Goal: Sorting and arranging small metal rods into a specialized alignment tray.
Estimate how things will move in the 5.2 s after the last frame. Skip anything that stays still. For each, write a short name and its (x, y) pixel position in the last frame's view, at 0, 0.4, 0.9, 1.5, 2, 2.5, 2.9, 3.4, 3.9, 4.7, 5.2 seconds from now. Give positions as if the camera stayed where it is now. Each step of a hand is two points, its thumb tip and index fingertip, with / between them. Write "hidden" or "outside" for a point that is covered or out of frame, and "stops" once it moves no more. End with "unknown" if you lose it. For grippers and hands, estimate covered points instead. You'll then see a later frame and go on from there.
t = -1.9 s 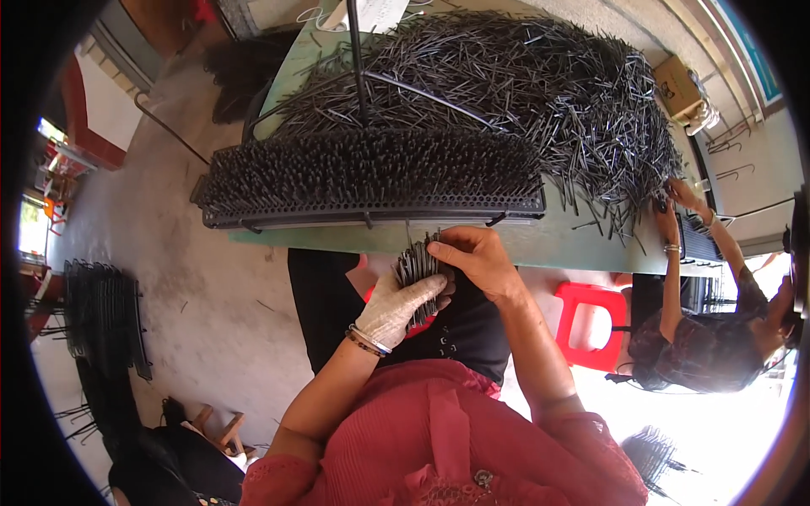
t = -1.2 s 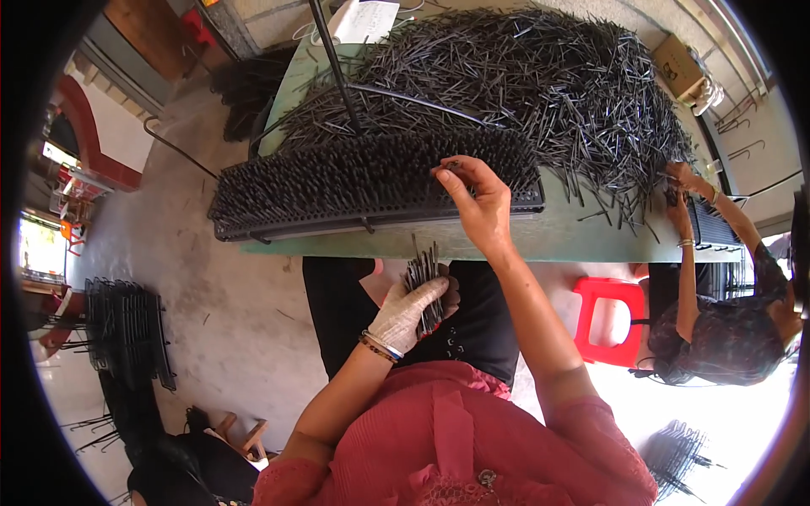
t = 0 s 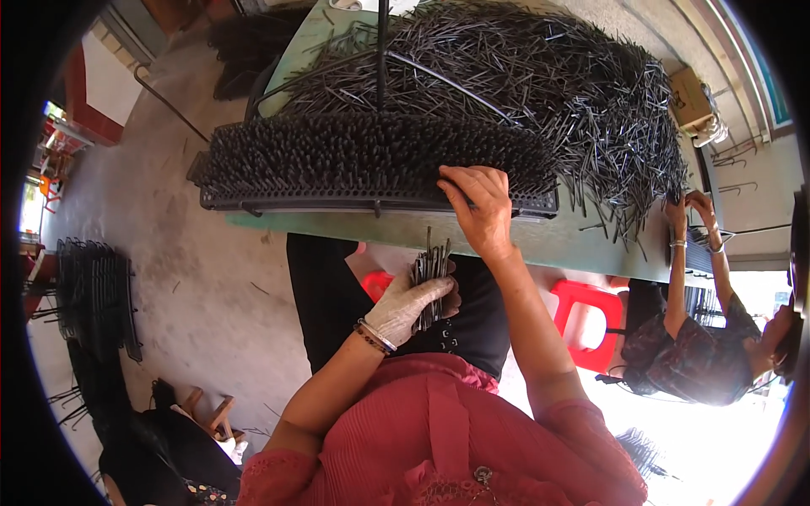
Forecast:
bundle of thin dark metal rods: (429, 281) (426, 275) (440, 273) (442, 267) (443, 273) (442, 274) (444, 279) (434, 282) (441, 284) (439, 292) (434, 283)
left hand: (447, 282)/(453, 270) (443, 277)/(450, 265) (457, 272)/(461, 265) (460, 269)/(461, 256) (459, 277)/(458, 268) (460, 282)/(457, 266) (458, 284)/(458, 274) (451, 285)/(455, 276) (454, 285)/(460, 278) (457, 296)/(464, 294) (452, 286)/(459, 280)
right hand: (443, 186)/(447, 170) (461, 203)/(464, 188) (460, 244)/(457, 242) (491, 176)/(498, 165) (468, 177)/(477, 162) (458, 183)/(458, 165) (464, 184)/(464, 170) (480, 197)/(480, 180) (490, 182)/(483, 169) (467, 165)/(463, 149) (464, 177)/(468, 163)

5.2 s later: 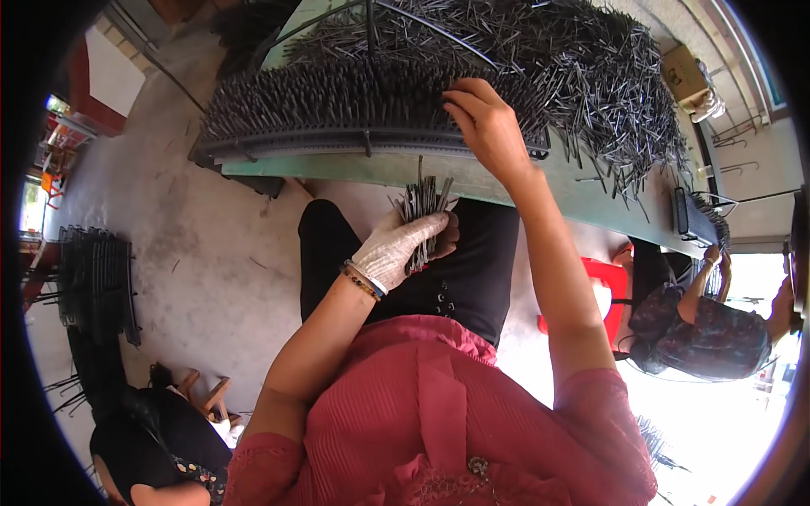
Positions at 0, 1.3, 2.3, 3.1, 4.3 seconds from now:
bundle of thin dark metal rods: (423, 215) (432, 197) (446, 188) (442, 195) (456, 192)
left hand: (441, 216)/(449, 214) (449, 204)/(454, 206) (464, 192)/(467, 188) (456, 203)/(458, 203) (473, 197)/(478, 193)
right hand: (448, 106)/(452, 95) (459, 118)/(457, 100) (492, 106)/(488, 99) (475, 124)/(476, 109) (481, 172)/(476, 172)

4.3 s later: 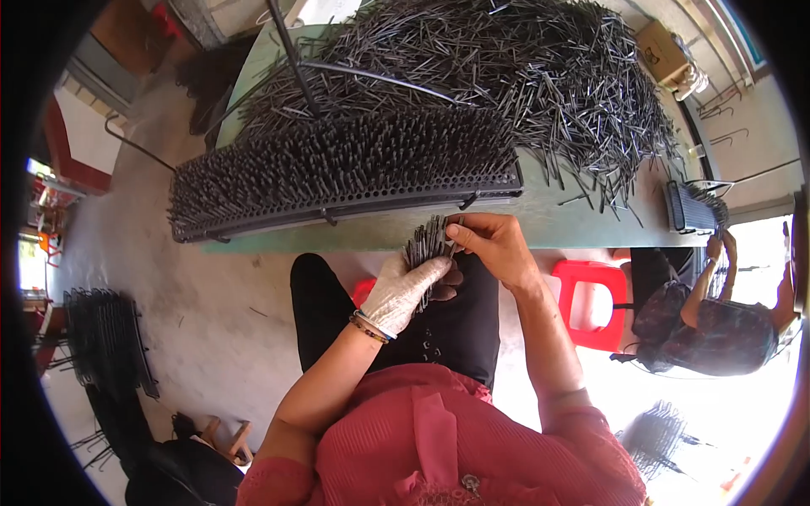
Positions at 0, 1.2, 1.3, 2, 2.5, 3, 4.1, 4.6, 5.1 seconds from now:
bundle of thin dark metal rods: (427, 253) (423, 262) (424, 262) (429, 266) (425, 265) (420, 271) (446, 250) (431, 254) (423, 254)
left hand: (444, 258)/(451, 249) (441, 267)/(446, 256) (441, 267)/(446, 257) (447, 270)/(451, 260) (439, 265)/(449, 263) (434, 272)/(445, 264) (467, 257)/(472, 248) (445, 262)/(452, 257) (440, 262)/(451, 258)
right hand: (450, 230)/(446, 226) (458, 157)/(457, 147) (456, 161)/(455, 150) (450, 170)/(451, 155) (454, 167)/(454, 157) (452, 165)/(455, 156) (504, 164)/(515, 144) (462, 165)/(469, 148) (445, 216)/(450, 206)

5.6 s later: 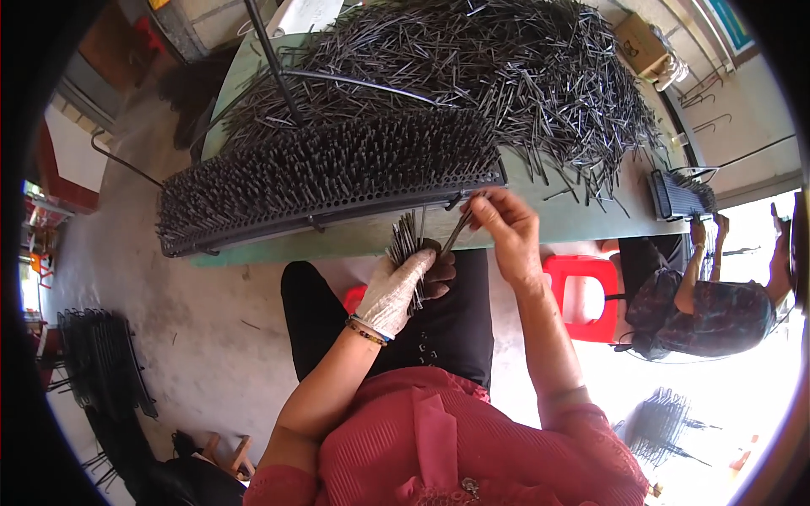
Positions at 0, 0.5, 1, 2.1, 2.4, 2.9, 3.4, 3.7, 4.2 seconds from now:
bundle of thin dark metal rods: (406, 250) (416, 243) (417, 251) (421, 262) (443, 244) (428, 241) (426, 245) (441, 243) (439, 229)
left hand: (429, 251)/(438, 249) (435, 244)/(438, 241) (435, 251)/(440, 247) (440, 268)/(448, 261) (465, 249)/(474, 243) (442, 244)/(450, 242) (443, 250)/(447, 249) (457, 251)/(464, 245) (458, 232)/(460, 230)
right hand: (476, 203)/(471, 194) (472, 154)/(473, 142) (456, 176)/(458, 160) (445, 228)/(444, 219) (504, 170)/(513, 149) (487, 153)/(493, 131) (469, 170)/(473, 152) (460, 228)/(461, 227) (496, 154)/(502, 143)

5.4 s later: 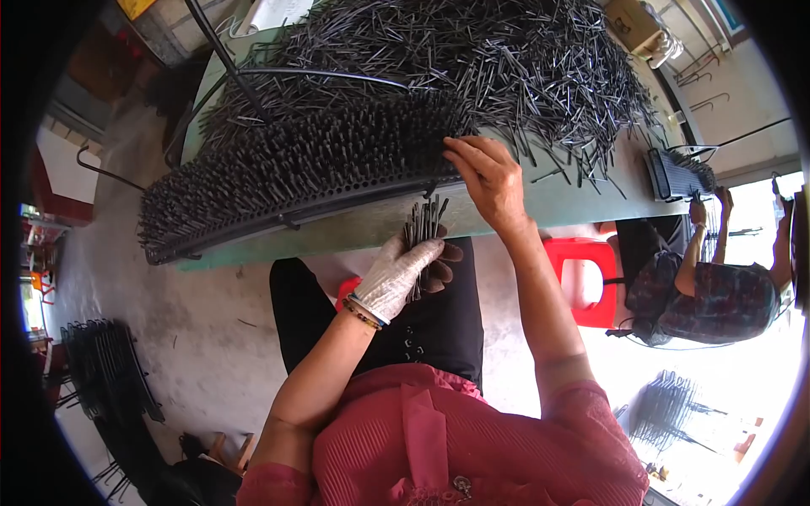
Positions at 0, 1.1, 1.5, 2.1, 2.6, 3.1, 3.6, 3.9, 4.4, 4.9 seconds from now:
bundle of thin dark metal rods: (421, 235) (435, 227) (435, 226) (437, 228) (439, 230) (440, 236) (436, 234) (432, 231) (440, 229) (461, 233)
left hand: (437, 241)/(443, 235) (456, 229)/(456, 227) (456, 229)/(461, 224) unknown
right hand: (455, 155)/(451, 140) (463, 203)/(460, 196) (470, 197)/(465, 186) (489, 133)/(490, 120) (485, 135)/(486, 123) (470, 155)/(468, 134) (471, 148)/(468, 128) (473, 165)/(477, 144) (466, 210)/(462, 206) (480, 207)/(475, 202)

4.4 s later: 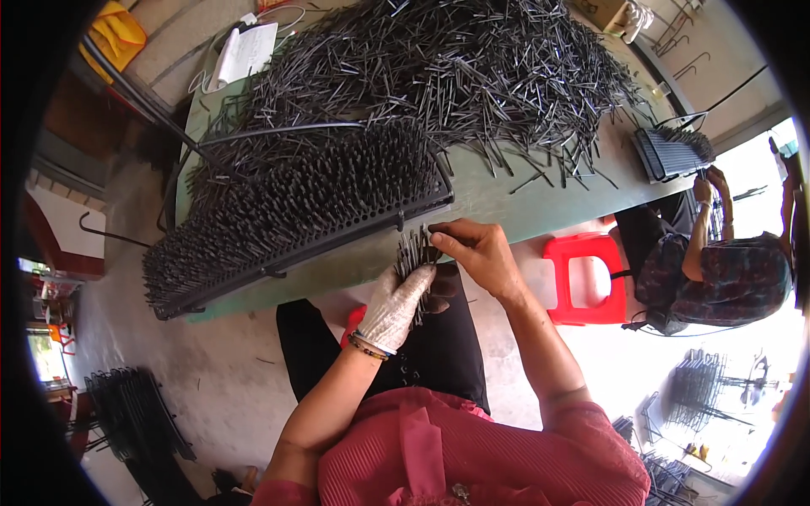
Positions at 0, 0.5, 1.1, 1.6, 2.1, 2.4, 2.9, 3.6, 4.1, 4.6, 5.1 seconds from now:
bundle of thin dark metal rods: (414, 261) (436, 262) (423, 267) (418, 271) (419, 274) (395, 282) (353, 319) (427, 277) (400, 284) (373, 302) (357, 315)
small pinch of dark metal rods: hidden hidden hidden hidden hidden hidden hidden hidden hidden (405, 282) (466, 154)
left hand: (431, 268)/(439, 265) (450, 266)/(456, 265) (442, 268)/(446, 262) (435, 276)/(442, 268) (434, 278)/(443, 271) (415, 281)/(422, 290) (366, 320)/(376, 320) (447, 285)/(444, 289) (413, 294)/(414, 283) (388, 306)/(393, 311) (372, 326)/(375, 318)
right hand: (436, 239)/(435, 233) (450, 234)/(447, 227) (467, 147)/(472, 137) (441, 160)/(447, 149) (456, 168)/(459, 156) (491, 184)/(492, 184) (488, 185)/(488, 186) (448, 256)/(444, 255) (422, 259)/(420, 257) (427, 267)/(420, 258) (492, 146)/(492, 133)

